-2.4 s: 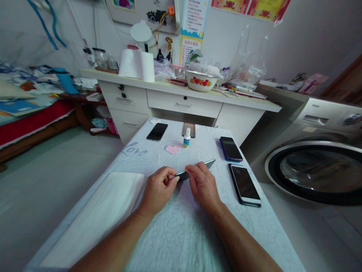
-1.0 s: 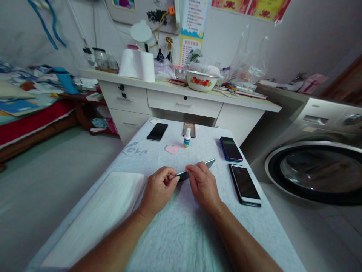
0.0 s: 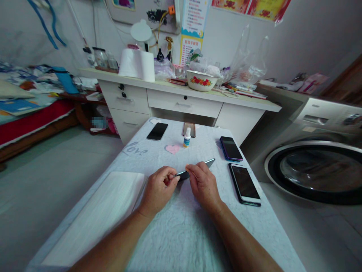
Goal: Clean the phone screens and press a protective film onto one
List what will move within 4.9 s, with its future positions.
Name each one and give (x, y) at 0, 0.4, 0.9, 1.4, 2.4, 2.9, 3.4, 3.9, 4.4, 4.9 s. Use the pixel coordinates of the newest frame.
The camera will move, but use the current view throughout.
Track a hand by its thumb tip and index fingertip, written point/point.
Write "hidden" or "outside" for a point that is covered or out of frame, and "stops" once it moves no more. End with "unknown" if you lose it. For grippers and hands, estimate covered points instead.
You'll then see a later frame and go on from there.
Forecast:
right hand: (190, 172)/(184, 168) (189, 173)/(183, 170) (188, 174)/(182, 170) (198, 169)/(192, 165) (185, 176)/(178, 172) (186, 175)/(178, 172) (205, 167)/(197, 162) (214, 160)/(209, 157) (216, 158)/(213, 157) (215, 162)/(211, 161)

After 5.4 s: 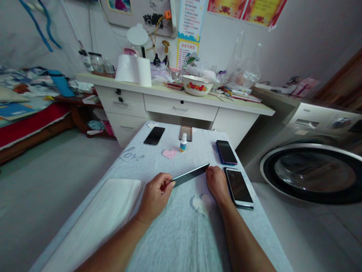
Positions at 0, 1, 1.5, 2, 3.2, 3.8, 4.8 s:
left hand: (173, 182)/(172, 183) (173, 181)/(174, 181) (170, 179)/(171, 178) (169, 178)/(170, 177) (164, 180)/(165, 168) (164, 179)/(164, 172) (166, 178)/(165, 169)

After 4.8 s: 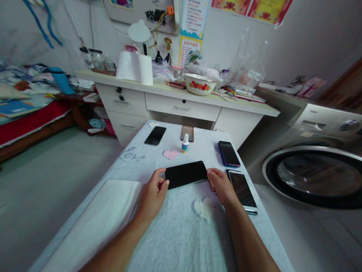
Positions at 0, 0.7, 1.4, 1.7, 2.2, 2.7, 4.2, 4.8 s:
light blue smartphone: (186, 174) (189, 171) (192, 171) (189, 175) (184, 174) (180, 171) stops
left hand: (167, 181)/(167, 171) (166, 178)/(168, 172) (173, 178)/(176, 175) (173, 178)/(175, 175) (178, 186)/(179, 177) (177, 183)/(179, 178) stops
right hand: (206, 171)/(207, 174) (211, 167)/(210, 165) (215, 169)/(212, 164) (207, 175)/(203, 171) (200, 180)/(194, 174) (197, 178)/(192, 172) (200, 179)/(194, 173) (188, 185)/(179, 177)

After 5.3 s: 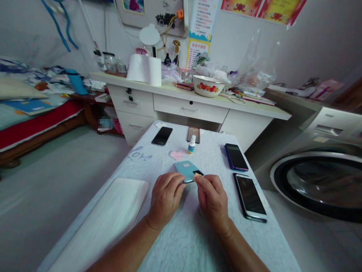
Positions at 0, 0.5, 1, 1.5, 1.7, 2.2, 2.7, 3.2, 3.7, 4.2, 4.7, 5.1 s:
light blue smartphone: (188, 171) (187, 171) (190, 171) (187, 171) (187, 171) (188, 171) (197, 174) (200, 174) (198, 174) (199, 173) (198, 175) (199, 177)
left hand: (184, 183)/(186, 179) (183, 183)/(185, 178) (185, 184)/(188, 179) (182, 182)/(184, 176) (181, 182)/(183, 176) (180, 182)/(182, 177) (181, 183)/(185, 177) (183, 186)/(185, 186) (181, 186)/(183, 186) (182, 183)/(184, 181) (182, 184)/(184, 183) (180, 184)/(185, 185)
right hand: (201, 185)/(194, 177) (204, 183)/(197, 175) (195, 188)/(186, 178) (205, 181)/(199, 174) (206, 181)/(200, 174) (205, 178)/(200, 174) (207, 182)/(200, 175) (196, 185)/(187, 178) (190, 186)/(181, 181) (190, 185)/(181, 179) (197, 180)/(189, 175) (187, 187)/(178, 181)

